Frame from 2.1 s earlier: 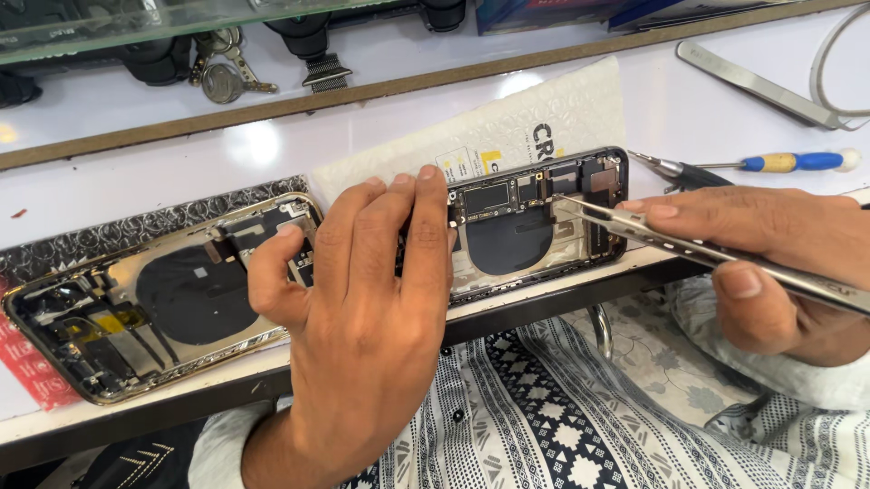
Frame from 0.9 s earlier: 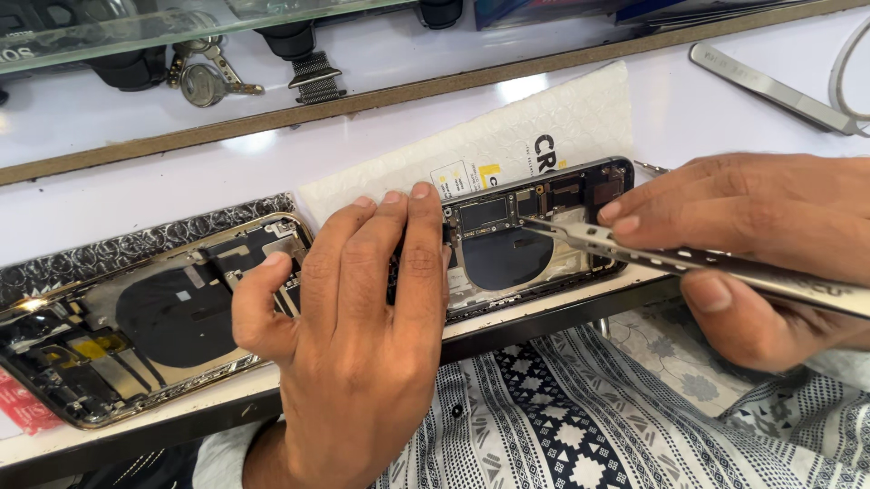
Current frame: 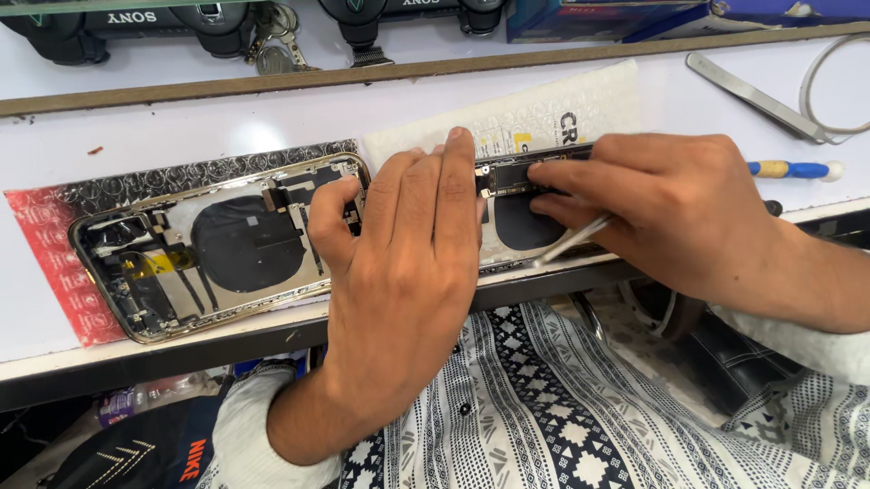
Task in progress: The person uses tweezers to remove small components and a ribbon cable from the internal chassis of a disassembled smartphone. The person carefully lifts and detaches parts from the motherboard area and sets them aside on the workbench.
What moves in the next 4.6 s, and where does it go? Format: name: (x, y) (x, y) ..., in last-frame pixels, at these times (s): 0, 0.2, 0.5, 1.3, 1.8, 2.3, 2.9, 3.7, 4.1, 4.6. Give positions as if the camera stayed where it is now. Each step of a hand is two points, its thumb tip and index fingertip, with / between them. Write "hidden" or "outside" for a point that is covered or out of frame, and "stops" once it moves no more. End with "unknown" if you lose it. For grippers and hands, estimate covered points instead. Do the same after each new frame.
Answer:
perforated steel tweezers: (591, 230) (586, 197) (576, 179) (560, 180) (559, 190) (555, 195) (564, 214) (569, 168) (560, 163) (542, 166)
left hand: (469, 202)/(450, 145) (469, 196)/(451, 146) (468, 196)/(456, 142) (482, 197)/(458, 146) (480, 209)/(458, 147) (479, 215)/(461, 150) (483, 223)/(459, 155) (449, 216)/(435, 140) (457, 199)/(378, 127) (489, 223)/(403, 119)
right hand: (554, 209)/(548, 170) (548, 207)/(541, 163) (542, 203)/(539, 154) (537, 201)/(538, 157) (540, 206)/(537, 159) (543, 210)/(538, 160) (536, 207)/(544, 174) (537, 197)/(530, 149) stops

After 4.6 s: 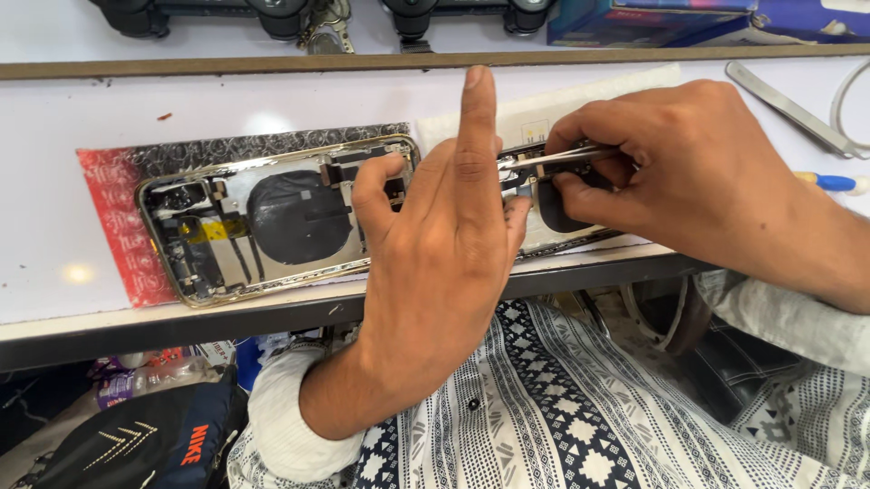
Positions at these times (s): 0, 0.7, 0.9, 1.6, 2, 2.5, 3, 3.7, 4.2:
perforated steel tweezers: (578, 155) (571, 183) (577, 193) (577, 183) (832, 238) (729, 243) (673, 261) (638, 250) (602, 259)
black phone chassis: (544, 201) (549, 206) (548, 201) (548, 207) (555, 198) (567, 197) stops
left hand: (524, 205)/(469, 88) (533, 208)/(482, 87) (531, 203)/(481, 83) (535, 207)/(487, 88) (535, 190)/(519, 113) (534, 183)/(528, 139) (535, 182)/(527, 142) (538, 192)/(524, 145) (539, 189)/(527, 142)
right hand: (573, 184)/(563, 141) (565, 205)/(566, 175) (567, 210)/(573, 174) (571, 201)/(569, 149) (856, 237)/(787, 179) (715, 229)/(700, 199) (641, 268)/(639, 223) (612, 284)/(622, 233) (587, 284)/(602, 244)

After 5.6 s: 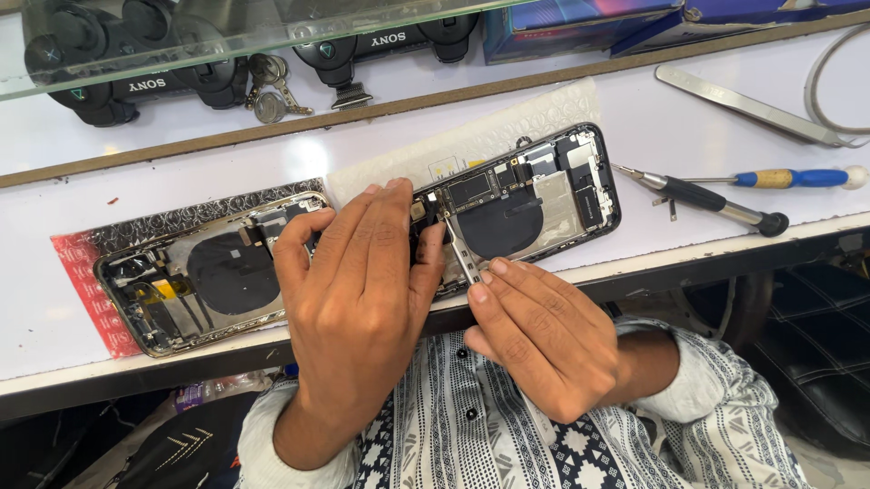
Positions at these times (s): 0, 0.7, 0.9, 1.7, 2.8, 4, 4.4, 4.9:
perforated steel tweezers: (473, 274) (474, 279) (476, 278) (723, 269) (591, 192) stops
black phone chassis: (481, 217) (496, 215) (500, 212) (491, 231) (485, 243) (507, 251) (507, 250) (498, 249)
left hand: (431, 227)/(400, 187) (433, 226)/(399, 186) (434, 225)/(399, 183) (453, 241)/(417, 172) (442, 210)/(450, 192) (458, 195)/(450, 192) (464, 207)/(452, 186) (461, 220)/(445, 188)
right hand: (457, 322)/(474, 287) (468, 315)/(477, 288) (467, 314)/(474, 288) (671, 271)/(682, 238) (538, 284)/(590, 223) (542, 285)/(596, 226) stops

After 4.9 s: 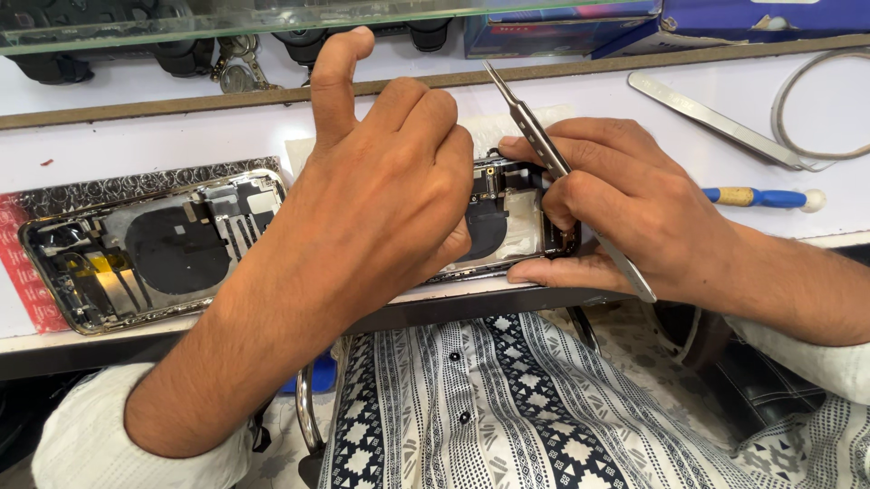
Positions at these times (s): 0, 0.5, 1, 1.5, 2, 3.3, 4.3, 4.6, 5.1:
perforated steel tweezers: (571, 186) (556, 194) (556, 172) (555, 176) (554, 168) (554, 171) (561, 179) (556, 170) (548, 165)
black phone chassis: (478, 225) (475, 229) (472, 237) (462, 238) stops
phone logic board: (483, 182) (483, 182) (483, 182) (483, 182) (483, 182) (483, 182) (483, 182) (483, 182) (445, 202)
left hand: (443, 206)/(429, 172) (438, 216)/(421, 187) (439, 219)/(418, 188) (433, 170)/(424, 186) (428, 177)/(411, 199) (444, 169)/(439, 194) (456, 210)/(454, 186) (454, 212)/(456, 192) (443, 260)/(436, 170)
right hand: (522, 278)/(573, 222) (517, 238)/(563, 222) (509, 218)/(563, 217) (507, 210)/(561, 215) (508, 208)/(555, 207) (506, 213)/(550, 211) (514, 216)/(558, 211) (506, 237)/(557, 207) (495, 230)/(546, 206)

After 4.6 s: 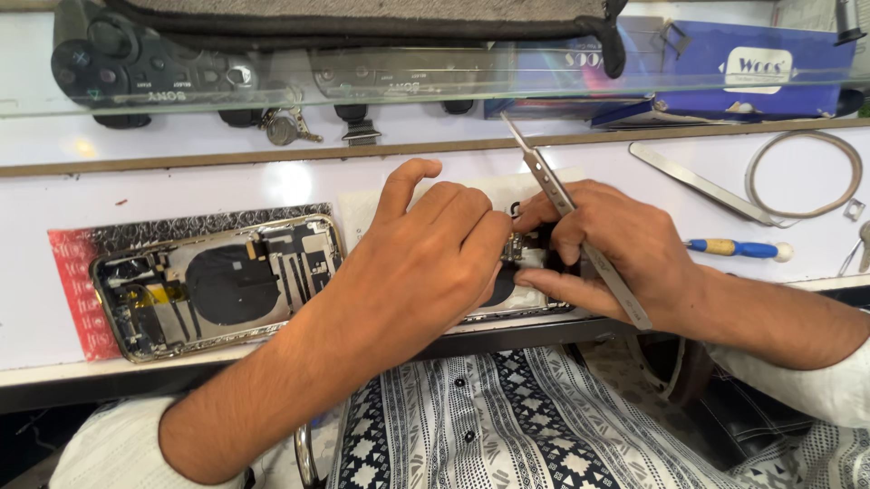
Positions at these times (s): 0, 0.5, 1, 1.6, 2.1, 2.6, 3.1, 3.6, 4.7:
perforated steel tweezers: (574, 221) (566, 217) (576, 215) (569, 217) (569, 219) (569, 221) (640, 378) (490, 308) (505, 361)
black phone chassis: (500, 283) (500, 283) (500, 283) (500, 283) (500, 283) (500, 283) (500, 283) (481, 260) (482, 268)
phone logic board: (511, 247) (478, 249) (475, 248) (471, 243) (471, 238) (470, 244) (475, 259) stops
left hand: (484, 256)/(487, 238) (473, 298)/(476, 221) (444, 264)/(469, 218) (440, 257)/(464, 212) (438, 267)/(461, 211) (433, 258)/(454, 220) (434, 257)/(457, 227) (456, 257)/(464, 227) (452, 292)/(450, 220)
right hand: (526, 279)/(575, 254) (516, 272)/(565, 253) (514, 261)/(563, 246) (515, 264)/(559, 255) (517, 263)/(557, 256) (508, 275)/(546, 251) (611, 351)/(607, 297) (496, 324)/(497, 298) (485, 321)/(479, 299)

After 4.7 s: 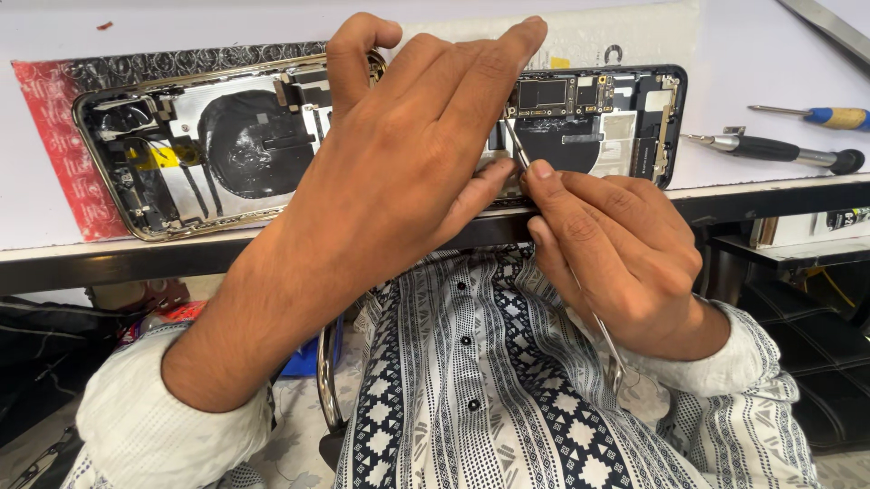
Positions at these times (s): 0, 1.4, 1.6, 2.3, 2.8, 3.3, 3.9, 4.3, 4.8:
perforated steel tweezers: (560, 244) (565, 291) (564, 289) (737, 154) (657, 70) (641, 75) (661, 51) (650, 36) (657, 42)
black phone chassis: (533, 140) (552, 153) (547, 153) (511, 150) (512, 148) (507, 144) (508, 139) (519, 132) (523, 125)
phone logic board: (544, 94) (544, 94) (544, 94) (544, 94) (521, 97) (514, 96) (522, 90) (528, 78) (538, 75)
left hand: (496, 163)/(516, 30) (500, 111)/(513, 30) (498, 104)/(511, 16) (479, 160)/(488, 13) (475, 150)/(494, 7) (472, 140)/(494, 9) (473, 137)/(494, 3) (492, 152)/(497, 12) (504, 156)/(504, 7)
right hand: (535, 201)/(535, 164) (541, 211)/(558, 185) (538, 210)/(556, 181) (578, 214)/(656, 175) (560, 122)/(627, 130) (554, 114)/(611, 135) (573, 118)/(636, 118) (575, 123)/(645, 105) (567, 120)/(647, 113)

